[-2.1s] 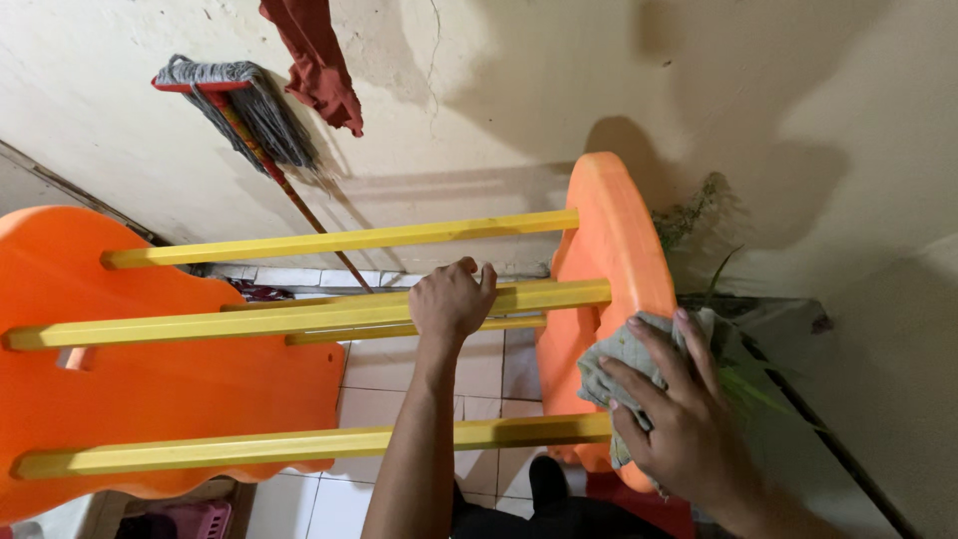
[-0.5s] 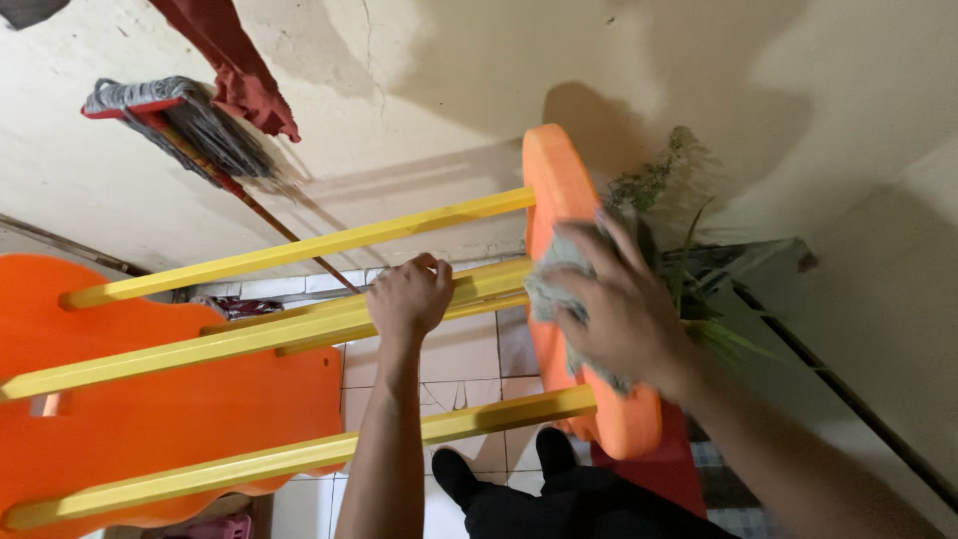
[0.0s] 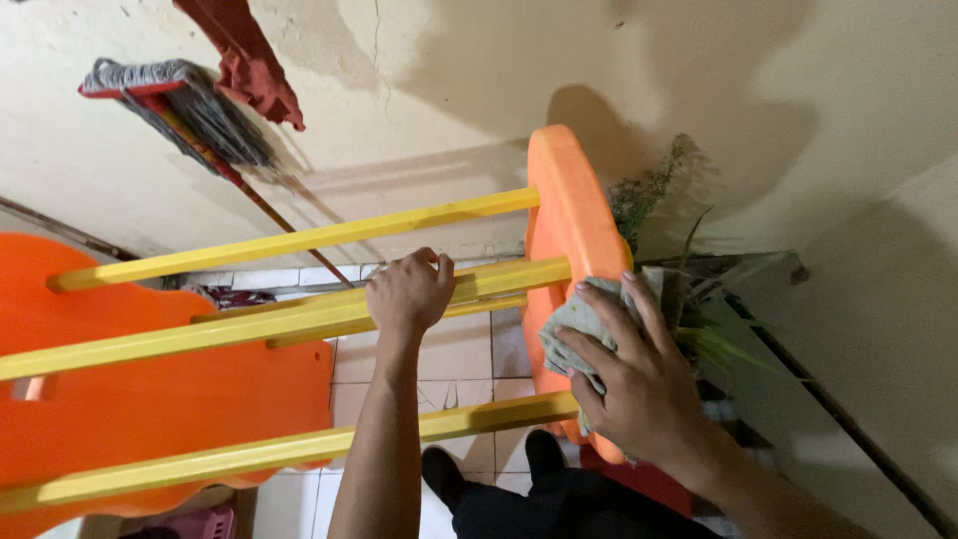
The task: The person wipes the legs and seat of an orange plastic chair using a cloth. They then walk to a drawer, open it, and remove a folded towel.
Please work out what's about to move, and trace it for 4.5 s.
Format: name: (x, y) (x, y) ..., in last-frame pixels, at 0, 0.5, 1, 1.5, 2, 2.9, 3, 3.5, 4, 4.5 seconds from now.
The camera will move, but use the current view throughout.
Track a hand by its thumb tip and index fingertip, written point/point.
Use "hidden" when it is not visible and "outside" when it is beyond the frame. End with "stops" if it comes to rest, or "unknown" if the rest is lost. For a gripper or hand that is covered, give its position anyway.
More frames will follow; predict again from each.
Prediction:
orange plastic chair with yellow bars: (307, 317) (294, 318) (294, 317) (294, 320) (287, 322) (294, 317) (292, 320) (305, 312) (336, 300) (364, 305)
grey-green wiping cloth: (591, 332) (567, 245) (569, 245) (590, 331) (587, 256) (592, 319) (586, 299) (556, 207) (559, 186) (578, 204)
left hand: (441, 256)/(435, 262) (441, 255)/(433, 259) (442, 260)/(439, 264) (440, 263)/(438, 270) (438, 265)/(439, 269) (436, 263)/(440, 265) (435, 262)/(441, 264) (478, 218)/(472, 209) (545, 211)/(539, 197) (554, 233)/(528, 197)
right hand: (576, 368)/(557, 328) (550, 248)/(546, 216) (553, 246)/(548, 217) (579, 352)/(567, 315) (558, 280)/(560, 250) (581, 336)/(573, 301) (571, 314)/(567, 281) (565, 198)/(559, 162) (566, 164)/(560, 137) (591, 196)/(581, 158)

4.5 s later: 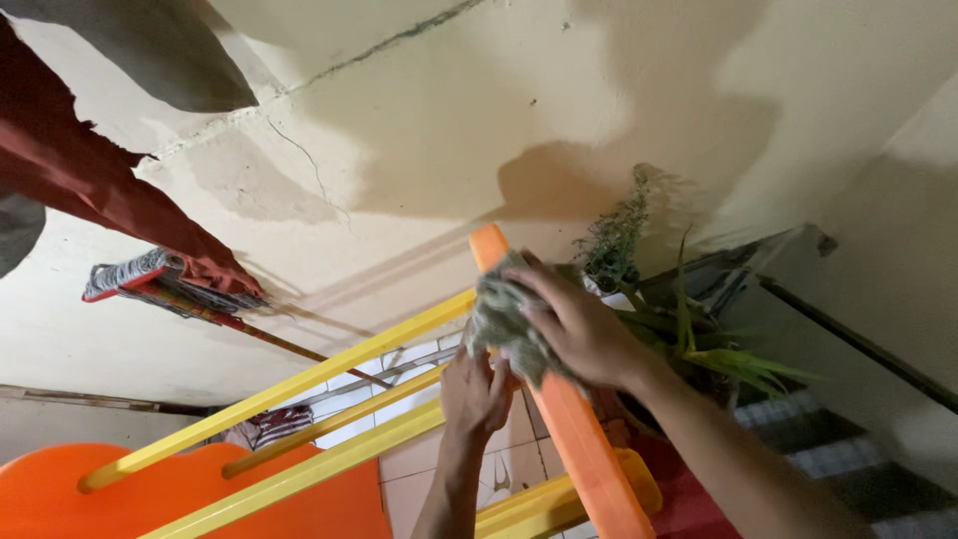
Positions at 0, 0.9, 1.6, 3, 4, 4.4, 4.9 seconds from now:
orange plastic chair with yellow bars: (337, 461) (360, 447) (345, 448) (316, 457) (307, 457) stops
grey-green wiping cloth: (512, 317) (527, 263) (551, 294) (542, 265) (558, 279) (568, 298) (569, 300)
left hand: (506, 339)/(480, 301) (505, 340)/(479, 289) (511, 341)/(483, 291) (511, 333)/(483, 280) stops
right hand: (523, 307)/(505, 273) (531, 271)/(516, 265) (551, 309)/(534, 284) (538, 282)/(527, 256) (562, 291)/(539, 266) (566, 303)/(545, 280) (568, 299)/(549, 289)

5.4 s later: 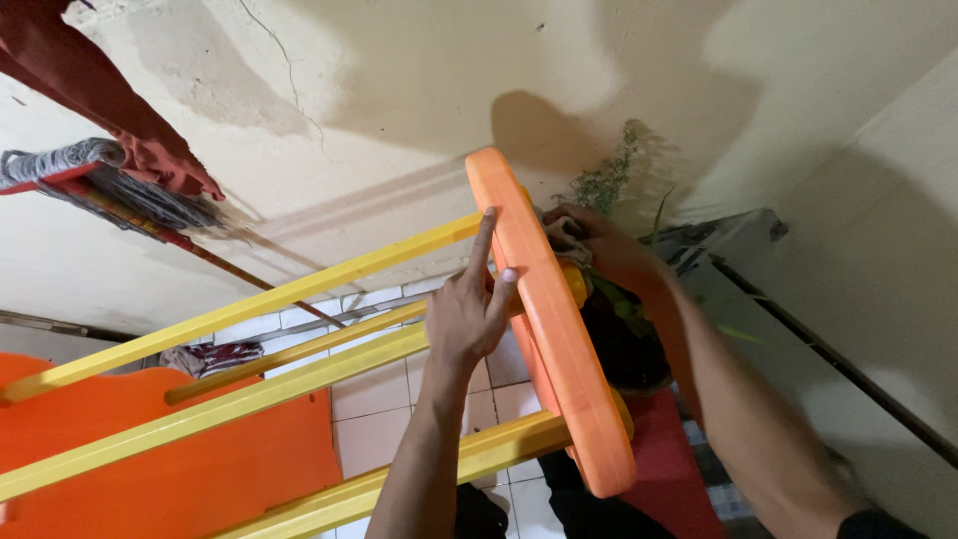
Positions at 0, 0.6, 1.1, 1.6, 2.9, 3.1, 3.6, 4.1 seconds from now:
grey-green wiping cloth: (566, 240) (569, 240) (567, 240) (562, 233) (543, 196) (548, 219) stops
right hand: (558, 244)/(544, 227) (567, 244)/(550, 218) (565, 247)/(547, 220) (558, 240)/(540, 223) (550, 215)/(538, 194) (544, 224)/(539, 226) (543, 224)/(532, 203) (543, 224)/(536, 201)

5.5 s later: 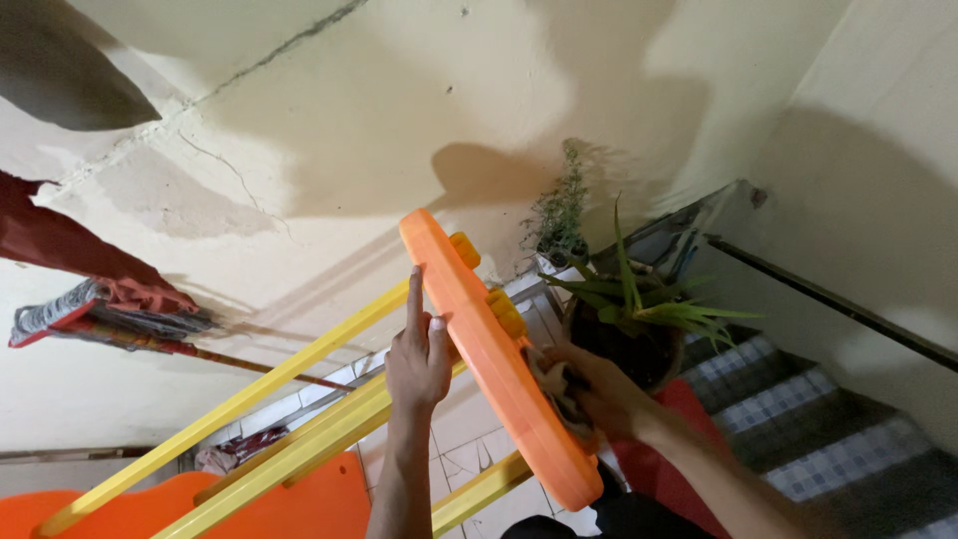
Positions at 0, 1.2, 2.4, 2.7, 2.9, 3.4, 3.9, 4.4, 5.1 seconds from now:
orange plastic chair with yellow bars: (314, 442) (329, 439) (337, 425) (335, 426) (337, 424) (342, 419) (337, 427) (326, 438) (284, 468)
grey-green wiping cloth: (558, 389) (557, 393) (551, 378) (556, 384) (551, 375) (548, 371) (550, 372) (549, 375) (564, 387)
left hand: (436, 312)/(412, 267) (505, 343)/(406, 294) (500, 334)/(410, 287) stops
right hand: (577, 403)/(540, 363) (578, 388)/(539, 369) (555, 382)/(532, 364) (560, 382)/(536, 358) (554, 375)/(534, 367) (547, 375)/(529, 366) (551, 383)/(529, 368) (549, 384)/(527, 370) (571, 400)/(554, 380)

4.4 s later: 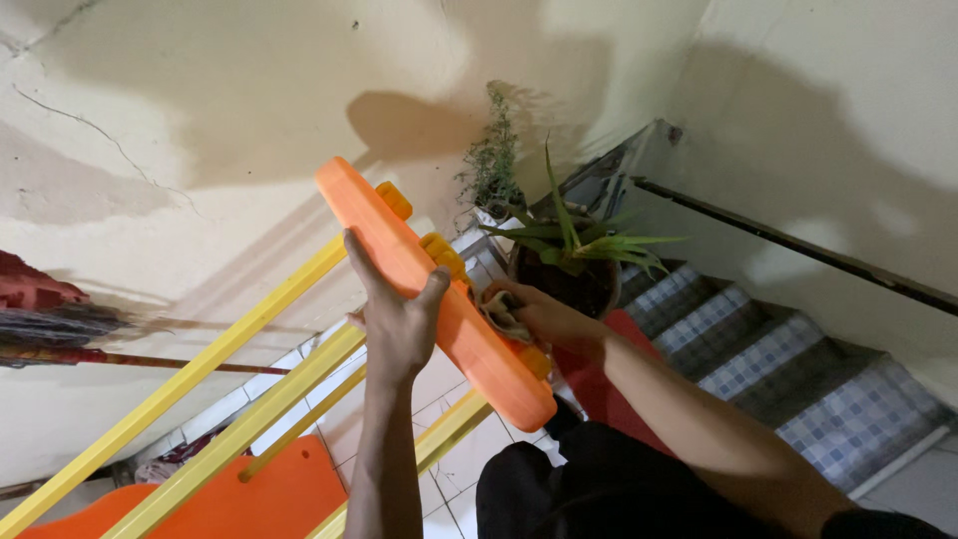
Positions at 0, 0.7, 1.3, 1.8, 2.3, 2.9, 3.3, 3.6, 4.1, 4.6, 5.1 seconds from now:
orange plastic chair with yellow bars: (269, 407) (229, 448) (200, 481) (197, 464) (241, 406) (259, 356) (260, 349) (248, 349) (241, 369) (227, 373) (218, 372)
grey-green wiping cloth: (504, 316) (519, 323) (506, 296) (501, 302) (504, 316) (504, 327) (477, 291) (494, 322) (475, 284) (455, 262) (436, 242)
left hand: (443, 276)/(346, 238) (445, 275)/(343, 236) (451, 274)/(344, 229) (444, 273)/(339, 224) (435, 270)/(339, 222) (433, 277)/(342, 219) (432, 274)/(342, 221) (397, 240)/(344, 223) (355, 204)/(329, 190) (356, 208)/(332, 192) (349, 201)/(324, 187)
right hand: (505, 325)/(482, 314) (528, 335)/(508, 317) (498, 316)/(488, 307) (496, 317)/(491, 314) (503, 322)/(481, 309) (508, 335)/(493, 320) (470, 284)/(468, 287) (494, 319)/(485, 305) (456, 277)/(460, 284) (453, 273)/(434, 257) (432, 244)/(417, 240)

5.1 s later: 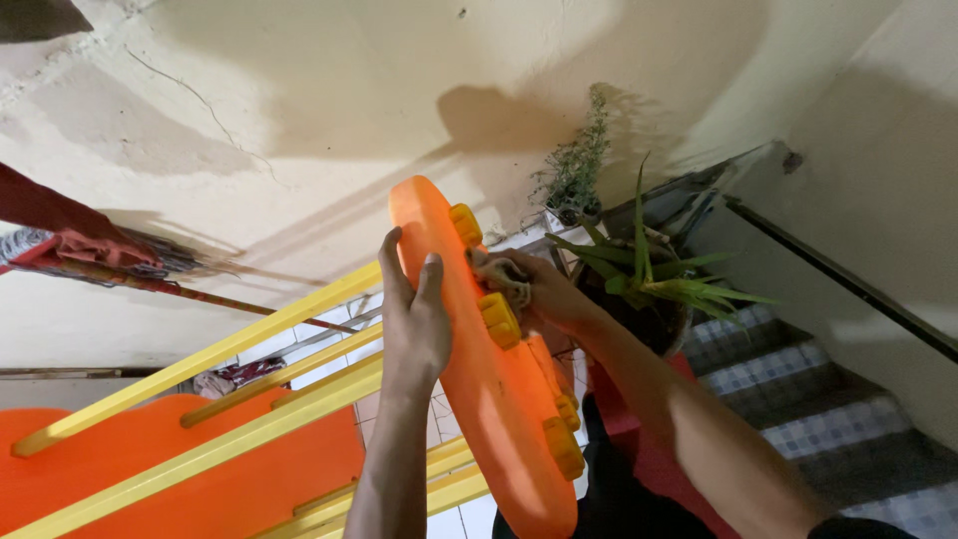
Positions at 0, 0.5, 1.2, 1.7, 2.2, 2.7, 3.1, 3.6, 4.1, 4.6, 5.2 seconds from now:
orange plastic chair with yellow bars: (269, 425) (267, 422) (261, 430) (248, 438) (246, 441) (242, 447) (245, 449) (248, 445) (254, 430) stops
grey-green wiping cloth: (501, 279) (501, 272) (504, 275) (482, 245) (467, 227) (451, 193) (465, 249) (518, 295) (520, 317) (542, 392) (514, 384)
right hand: (498, 280)/(482, 271) (487, 270)/(476, 249) (487, 280)/(479, 259) (464, 259)/(462, 225) (445, 225)/(442, 199) (434, 186)/(423, 169) (459, 249)/(446, 213) (503, 292)/(488, 280) (508, 311)/(496, 290) (523, 385)/(512, 365) (503, 401)/(499, 352)

